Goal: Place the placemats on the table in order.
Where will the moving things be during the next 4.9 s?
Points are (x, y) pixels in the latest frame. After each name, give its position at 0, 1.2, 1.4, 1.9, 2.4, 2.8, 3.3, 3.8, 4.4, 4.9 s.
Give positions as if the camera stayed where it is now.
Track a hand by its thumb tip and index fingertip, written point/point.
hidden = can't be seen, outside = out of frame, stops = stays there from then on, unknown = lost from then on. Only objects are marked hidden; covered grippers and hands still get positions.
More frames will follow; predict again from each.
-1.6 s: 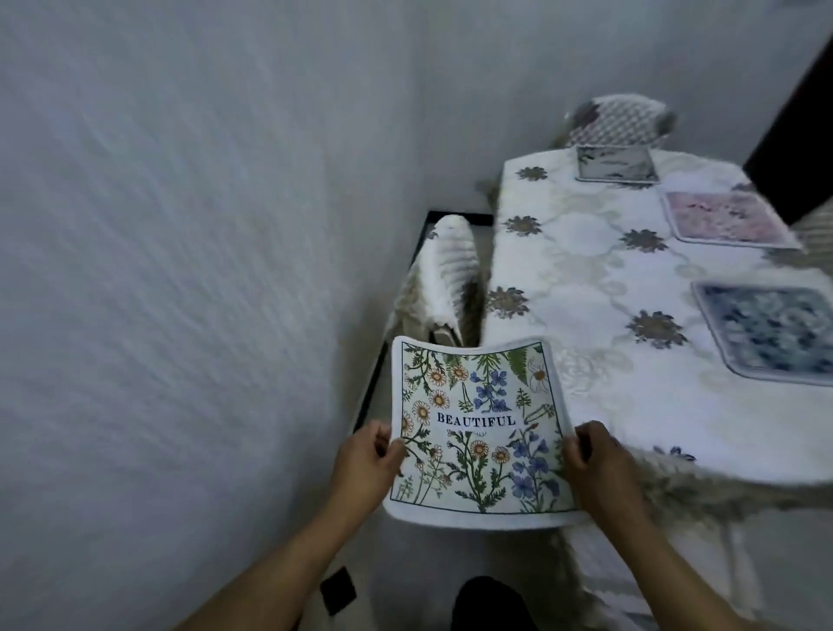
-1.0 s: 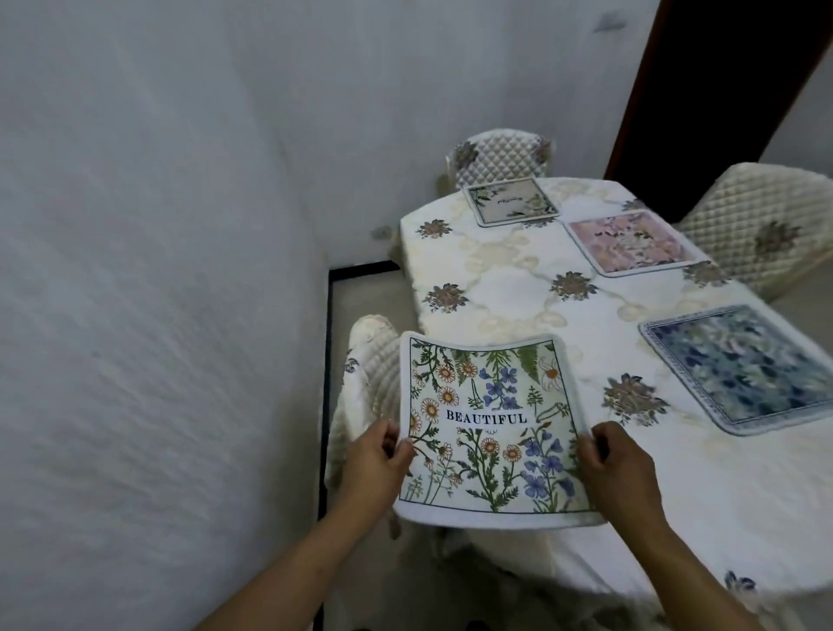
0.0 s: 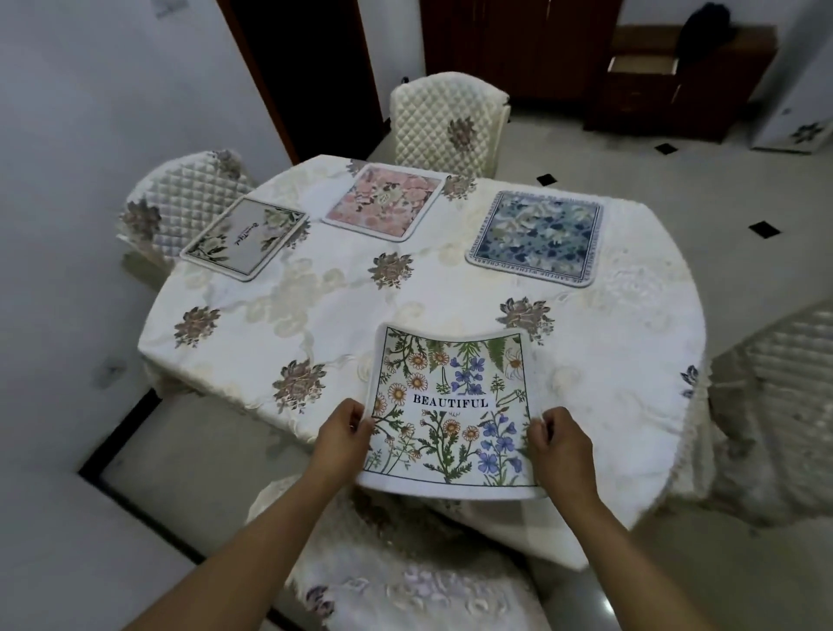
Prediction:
white wildflower "BEAUTIFUL" placemat: (450, 410) (432, 405) (433, 406) (430, 411) (433, 415) (434, 416) (431, 406) (426, 401) (438, 390) (438, 390)
left hand: (368, 418)/(365, 423) (359, 418)/(355, 389) (389, 446)/(394, 412) (369, 437)/(377, 409) (432, 361)/(436, 334) (408, 345)/(409, 320) (364, 445)/(361, 405) (381, 427)/(379, 403) (489, 464)/(477, 435) (687, 503)/(667, 457)
right hand: (538, 426)/(543, 438) (458, 439)/(484, 425) (401, 439)/(423, 413) (450, 466)/(465, 442) (432, 352)/(446, 328) (487, 367)/(507, 348) (438, 481)/(464, 476) (459, 468)/(476, 466) (578, 488)/(595, 476) (789, 564)/(809, 562)

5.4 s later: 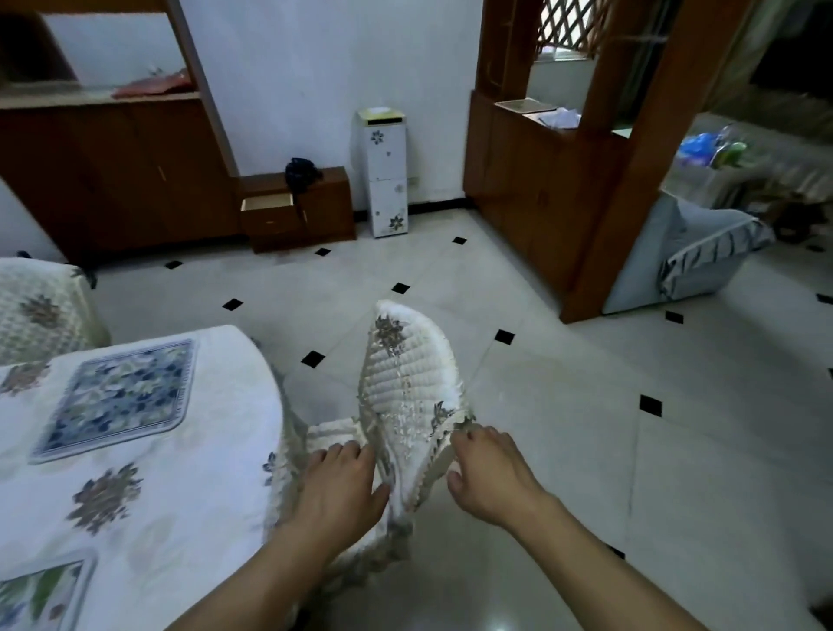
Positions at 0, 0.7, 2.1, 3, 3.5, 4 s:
blue floral placemat: (120, 396) (120, 396) (120, 396) (120, 396) (136, 387) (145, 408)
left hand: (391, 478)/(372, 460) (493, 317)/(478, 307) (347, 205)/(333, 209) (205, 261)/(195, 274) (155, 333)/(152, 354) (169, 355)/(184, 360)
right hand: (453, 465)/(457, 448) (523, 309)/(529, 301) (362, 189)/(359, 186) (183, 233)/(175, 233) (89, 337)/(76, 347) (81, 370)/(62, 379)

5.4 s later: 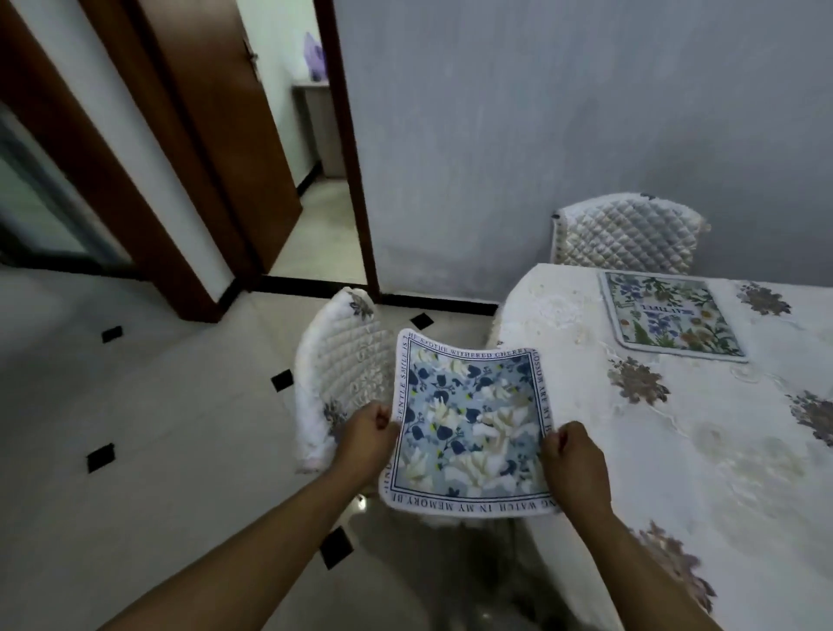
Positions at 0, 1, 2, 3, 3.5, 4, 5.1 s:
blue floral placemat: (469, 427) (339, 288) (466, 349) (552, 381) (554, 387) (552, 392) (550, 377)
left hand: (397, 422)/(393, 427) (278, 272)/(274, 275) (442, 282)/(437, 281) (543, 327)/(538, 325) (525, 369)/(550, 363) (574, 374)/(602, 367) (503, 350)/(525, 342)
right hand: (553, 437)/(560, 452) (386, 284)/(383, 289) (465, 414)/(455, 416) (551, 432)/(538, 436) (526, 369)/(554, 379) (579, 387)/(608, 397) (499, 406)/(526, 426)

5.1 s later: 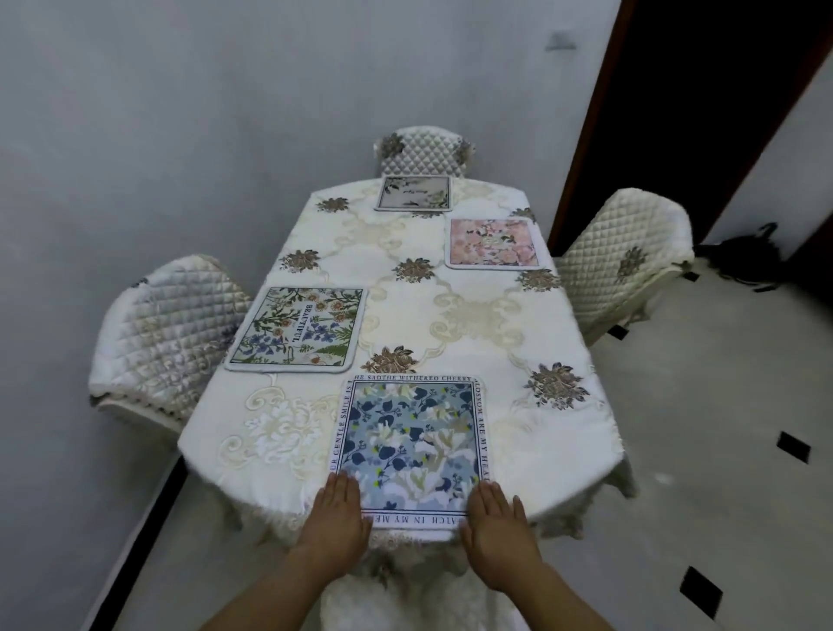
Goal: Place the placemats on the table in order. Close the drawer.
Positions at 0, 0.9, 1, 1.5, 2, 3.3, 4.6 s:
left hand: (368, 509)/(349, 475) outside outside unknown
right hand: (465, 518)/(477, 484) outside outside unknown

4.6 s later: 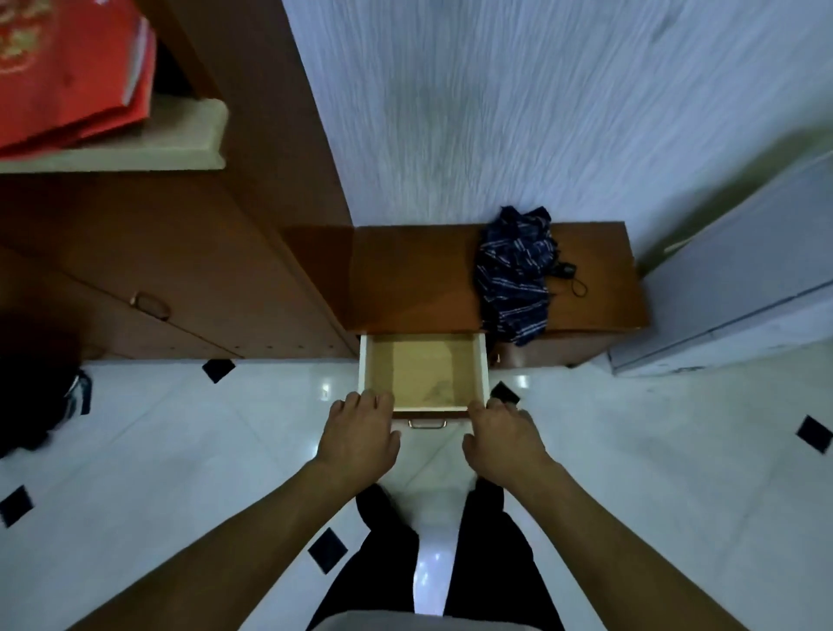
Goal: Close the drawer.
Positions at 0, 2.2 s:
wooden drawer: (423, 375) (428, 341)
left hand: (398, 427)/(384, 402) (396, 333)/(396, 336)
right hand: (473, 431)/(475, 413) (455, 340)/(454, 341)

